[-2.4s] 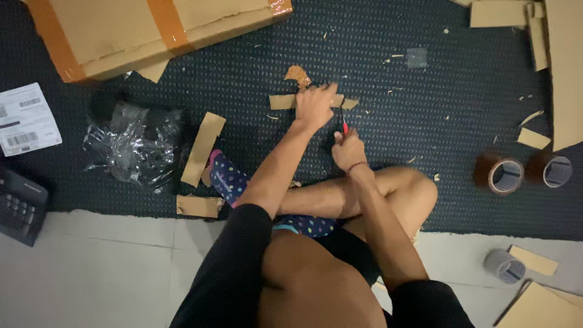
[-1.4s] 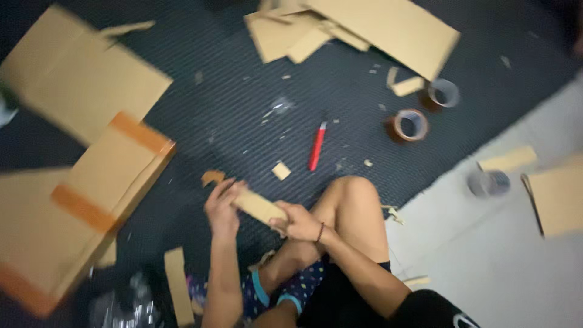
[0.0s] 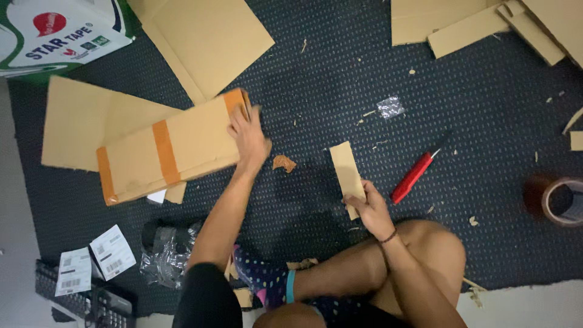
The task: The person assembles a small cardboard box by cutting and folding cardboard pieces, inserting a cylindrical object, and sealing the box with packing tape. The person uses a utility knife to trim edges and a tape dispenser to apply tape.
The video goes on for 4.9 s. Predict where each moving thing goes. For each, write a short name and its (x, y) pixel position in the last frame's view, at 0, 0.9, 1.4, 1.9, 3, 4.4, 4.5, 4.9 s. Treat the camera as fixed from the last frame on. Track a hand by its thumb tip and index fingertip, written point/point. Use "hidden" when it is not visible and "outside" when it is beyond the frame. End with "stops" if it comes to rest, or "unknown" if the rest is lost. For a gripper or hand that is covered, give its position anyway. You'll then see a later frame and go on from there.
cardboard box with orange tape: (173, 149) (13, 270) outside outside hidden hidden hidden hidden
rectangular cardboard strip: (348, 179) (370, 172) (386, 249) (521, 233) outside outside outside outside
left hand: (263, 139)/(255, 105) outside (118, 287)/(134, 262) (242, 287)/(169, 203) outside outside outside outside
right hand: (347, 194)/(348, 186) (364, 190)/(367, 179) (267, 267)/(315, 229) (339, 262)/(413, 189) outside outside outside outside

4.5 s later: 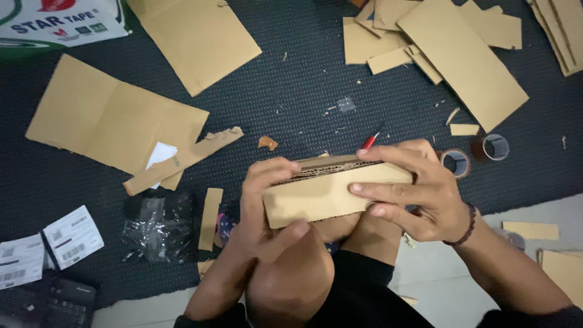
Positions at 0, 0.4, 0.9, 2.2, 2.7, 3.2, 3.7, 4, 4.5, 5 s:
cardboard box with orange tape: (335, 187) (327, 168) (339, 190) (331, 217) (343, 197) (311, 189) (294, 184) (296, 180) (325, 178) (354, 169)
rectangular cardboard strip: (337, 194) (331, 172) (340, 193) hidden (333, 220) (341, 233) (339, 230) (331, 215) (325, 173) (359, 163)
roll of orange-brown packing tape: (454, 163) (454, 163) (454, 163) (445, 269) (410, 292) (459, 264) (491, 245) (479, 228) (406, 157) (391, 227)
left hand: (304, 227)/(282, 171) (315, 230)/(300, 190) (318, 229)/(326, 204) (306, 227)/(310, 217) (346, 247)/(341, 226) (356, 271)/(352, 251) (356, 255)/(359, 236) (351, 252)/(350, 227) (339, 209)/(328, 194) (328, 191)/(330, 171)
right hand: (372, 214)/(358, 188) (369, 189)/(358, 165) (364, 222)/(358, 190) (492, 244)/(506, 249) (387, 233)/(395, 221) (376, 170)/(388, 178) (370, 186)/(376, 184) (389, 155)/(388, 158) (433, 102)/(388, 123) (417, 194)/(381, 209)

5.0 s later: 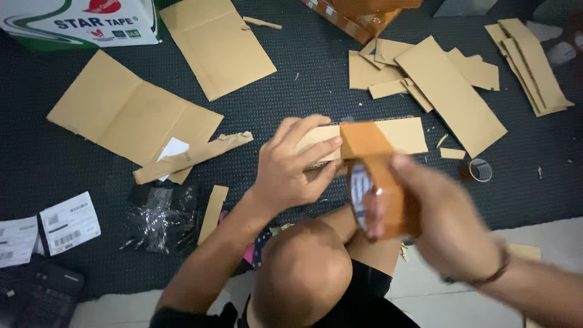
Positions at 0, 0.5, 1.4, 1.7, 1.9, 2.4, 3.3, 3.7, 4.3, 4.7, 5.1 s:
red utility knife: (366, 165) (366, 165) (366, 165) (366, 165) (366, 165) hidden hidden (440, 140) (385, 149) (376, 157) (369, 152)
cardboard box with orange tape: (355, 144) (358, 151) (337, 133) (336, 134) (336, 134) (326, 131) (344, 130) stops
rectangular cardboard strip: (360, 139) (359, 149) (342, 114) (343, 116) (344, 119) (339, 117) (350, 114) stops
roll of orange-brown packing tape: (383, 198) (355, 214) (339, 185) (341, 185) (343, 190) (335, 191) (337, 201) (333, 194) (341, 189) (341, 195) (332, 191)
left hand: (333, 162)/(337, 140) (335, 176)/(334, 150) (342, 192)/(327, 157) (344, 190)/(334, 162) (346, 193)/(337, 166) (335, 185)/(329, 166) (316, 159)/(351, 175) (323, 163)/(339, 163) (335, 156)/(334, 168) (337, 162)/(344, 165) (330, 154)/(342, 154)
right hand: (404, 162)/(375, 178) (371, 201)/(342, 201) (372, 153)/(393, 138) (368, 130)/(359, 99) (372, 133)/(358, 111) (335, 151)/(340, 108) (348, 161)/(366, 157) (443, 141)/(436, 136) (436, 174)/(405, 141) (426, 179)/(400, 146) (425, 175)/(391, 135)

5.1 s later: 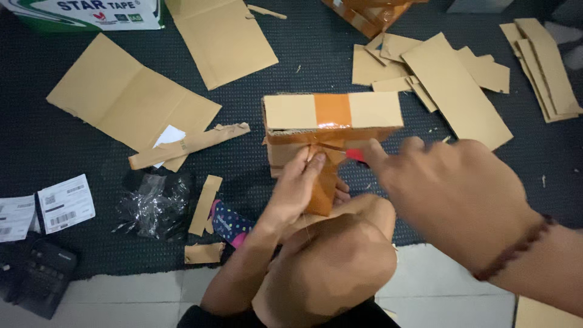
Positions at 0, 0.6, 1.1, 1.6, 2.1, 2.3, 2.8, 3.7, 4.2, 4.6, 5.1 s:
red utility knife: (356, 155) (364, 153) (421, 120) (290, 128) (289, 130) (295, 129) (422, 109) (407, 192) stops
cardboard box with orange tape: (330, 128) (330, 128) (330, 128) (310, 152) (311, 155) (311, 155) (301, 145) (334, 141) (315, 136) (345, 145) (351, 157)
rectangular cardboard strip: (332, 110) (332, 110) (332, 110) (288, 114) (286, 114) (286, 114) (303, 129) (336, 137) (316, 133) (347, 143) (353, 155)
roll of orange-brown packing tape: (321, 191) (316, 187) (316, 190) (252, 197) (203, 127) (215, 121) (214, 128) (227, 135) (248, 73) (299, 93) (308, 106)
left hand: (321, 153)/(334, 154) (319, 149)/(327, 154) (324, 159)/(331, 159) (262, 184)/(268, 181) (207, 120)/(187, 98) (246, 126)/(208, 98) (248, 141)/(208, 109) (290, 176)/(229, 136) (279, 87)/(256, 70) (333, 116)/(295, 72) (346, 123)/(315, 85)
right hand: (413, 182)/(381, 138) (424, 178)/(392, 134) (412, 184)/(414, 122) (308, 158)/(315, 101) (312, 141)/(302, 87) (316, 163)/(308, 95) (408, 133)/(429, 96) (381, 155)/(373, 131) (304, 208)/(325, 187) (380, 126)/(381, 87) (386, 141)/(386, 102)

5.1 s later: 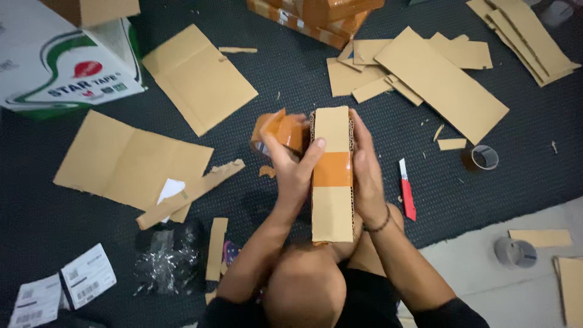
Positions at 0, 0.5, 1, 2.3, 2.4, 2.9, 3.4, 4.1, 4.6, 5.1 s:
cardboard box with orange tape: (332, 173) (353, 170) (345, 167) (345, 167) (345, 167) (345, 167) (354, 174) (349, 186) (365, 173) (363, 157)
rectangular cardboard strip: (332, 172) (355, 167) (343, 167) hidden hidden hidden hidden hidden hidden hidden
roll of orange-brown packing tape: (281, 134) (295, 157) (351, 292) (364, 263) (364, 267) (368, 271) (372, 276) (364, 276) (379, 248) (355, 235)
left hand: (320, 141)/(283, 112) (336, 172)/(307, 133) outside/(379, 289) (376, 292)/(394, 269) (386, 299)/(397, 281) (386, 296)/(394, 288) (392, 300)/(400, 294) (387, 299)/(389, 289) (406, 267)/(406, 264) (368, 259)/(371, 248)
right hand: (359, 153)/(355, 112) (373, 157)/(367, 130) (369, 308)/(343, 279) (337, 89)/(339, 93) (345, 98)/(342, 103) (355, 83)/(346, 82) (340, 112)/(317, 99) (304, 96)/(311, 90) (339, 80)/(337, 80) (310, 132)/(299, 117)

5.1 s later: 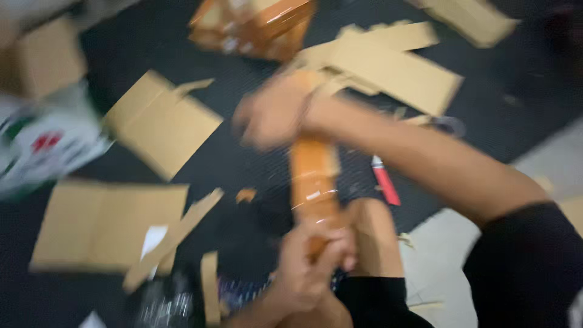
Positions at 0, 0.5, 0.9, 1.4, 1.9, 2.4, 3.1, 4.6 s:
red utility knife: (385, 182) (385, 182) (385, 182) (385, 182) (385, 182) (398, 178) (423, 146) (369, 214)
cardboard box with orange tape: (314, 150) (285, 150) (292, 152) (285, 144) (291, 157) (291, 157) (291, 157) (331, 150)
roll of orange-brown packing tape: (319, 226) (293, 247) (307, 251) (306, 244) (302, 219) (306, 229) (314, 247) (282, 219)
left hand: (337, 246)/(337, 235) (311, 256)/(302, 244) (318, 247)/(286, 219) (288, 208)/(305, 196) (295, 189)/(319, 190) (314, 185)/(336, 190) (296, 208)/(325, 213) (303, 223)/(297, 209)
right hand: (256, 141)/(244, 130) (279, 216)/(263, 180) (287, 213)/(276, 181) (272, 204)/(268, 175) (337, 121)/(327, 119) (359, 166)/(378, 147) (418, 154)/(398, 136) (345, 226)/(349, 181)

